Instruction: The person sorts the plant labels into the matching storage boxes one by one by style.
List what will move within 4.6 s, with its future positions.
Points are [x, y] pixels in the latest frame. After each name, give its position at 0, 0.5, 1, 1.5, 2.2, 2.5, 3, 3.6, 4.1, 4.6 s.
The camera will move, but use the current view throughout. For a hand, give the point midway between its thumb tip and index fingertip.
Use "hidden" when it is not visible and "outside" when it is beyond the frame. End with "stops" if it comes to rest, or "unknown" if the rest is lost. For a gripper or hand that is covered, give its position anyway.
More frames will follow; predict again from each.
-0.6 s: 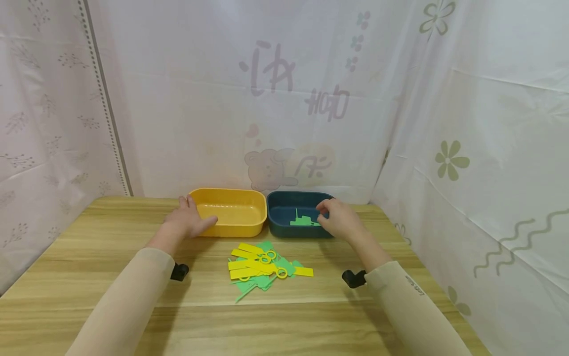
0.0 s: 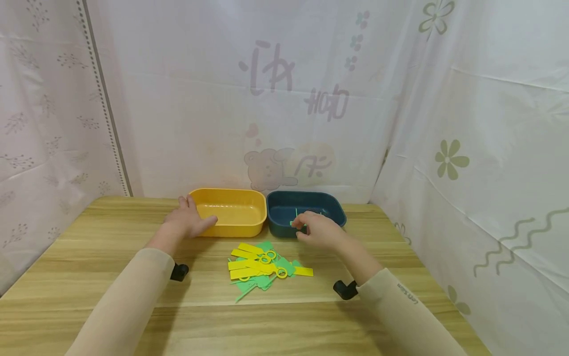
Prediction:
green T-shaped plant label: [282, 263] [282, 263] [283, 265] [286, 272] [286, 253] [288, 240] [293, 221] [312, 210] hidden hidden
right hand: [305, 232] [295, 260] [296, 266] [295, 267] [299, 248] [302, 237] [310, 219] [326, 209] [334, 208] [327, 212]

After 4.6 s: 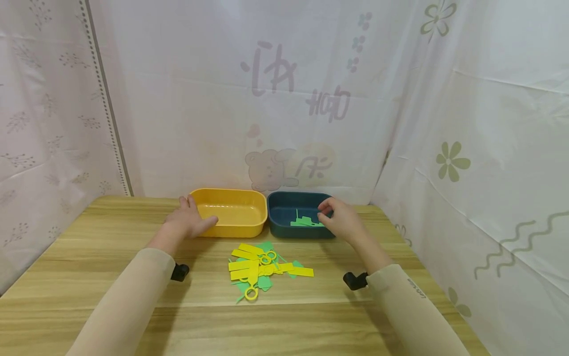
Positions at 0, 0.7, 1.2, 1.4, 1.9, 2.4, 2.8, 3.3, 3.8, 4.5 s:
green T-shaped plant label: hidden hidden hidden [266, 248] [264, 248] [261, 248] [261, 244] [266, 229] [278, 212] [303, 219]
right hand: [328, 213] [306, 227] [294, 247] [291, 259] [292, 267] [293, 260] [295, 251] [300, 238] [312, 224] [331, 216]

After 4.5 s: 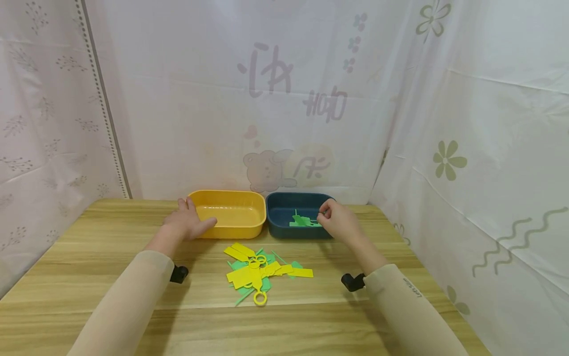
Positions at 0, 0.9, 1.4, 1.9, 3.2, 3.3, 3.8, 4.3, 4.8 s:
green T-shaped plant label: hidden hidden hidden hidden [266, 265] [266, 265] [269, 266] [274, 265] [254, 251]
right hand: [329, 215] [318, 221] [306, 229] [289, 261] [285, 276] [286, 275] [284, 264] [282, 260] [290, 243]

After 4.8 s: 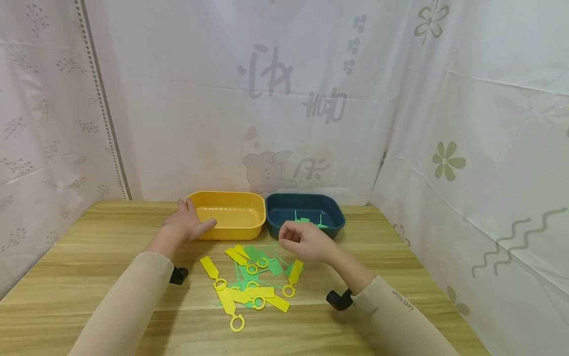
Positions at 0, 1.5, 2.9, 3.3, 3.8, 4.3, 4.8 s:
green T-shaped plant label: [253, 252] [299, 218] hidden hidden hidden hidden hidden
right hand: [290, 244] [329, 209] [282, 265] [282, 270] [288, 272] stops

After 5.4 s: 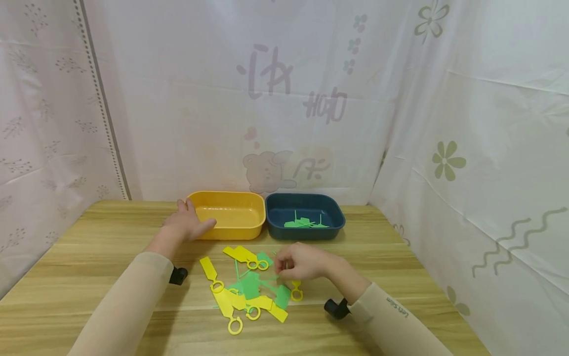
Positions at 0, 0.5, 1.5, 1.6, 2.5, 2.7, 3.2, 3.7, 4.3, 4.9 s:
green T-shaped plant label: [252, 280] [257, 245] [292, 211] [294, 210] [293, 224] hidden hidden hidden hidden hidden
right hand: [290, 274] [293, 246] [321, 218] [322, 217] [309, 225] [300, 232] [283, 259] [276, 292] [280, 294] [280, 277]

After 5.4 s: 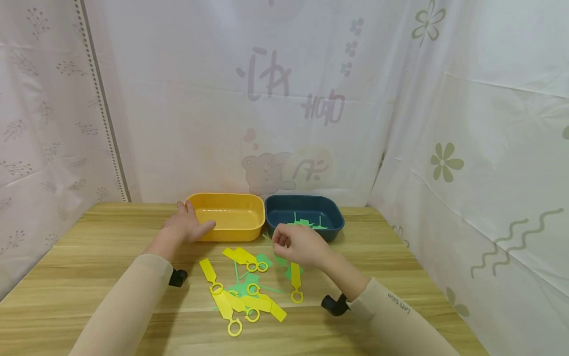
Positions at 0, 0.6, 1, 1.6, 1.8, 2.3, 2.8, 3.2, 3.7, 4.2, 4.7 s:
green T-shaped plant label: [281, 258] [300, 213] [309, 206] [304, 225] hidden hidden hidden hidden hidden hidden hidden
green T-shaped plant label: [238, 285] [238, 285] [238, 285] [238, 285] [238, 285] [238, 285] [238, 285] [238, 286] [239, 289] [242, 282] [245, 271]
right hand: [285, 248] [314, 205] [324, 204] [322, 206] [316, 210] [290, 225] [264, 252] [256, 273] [263, 282] [277, 281] [273, 268]

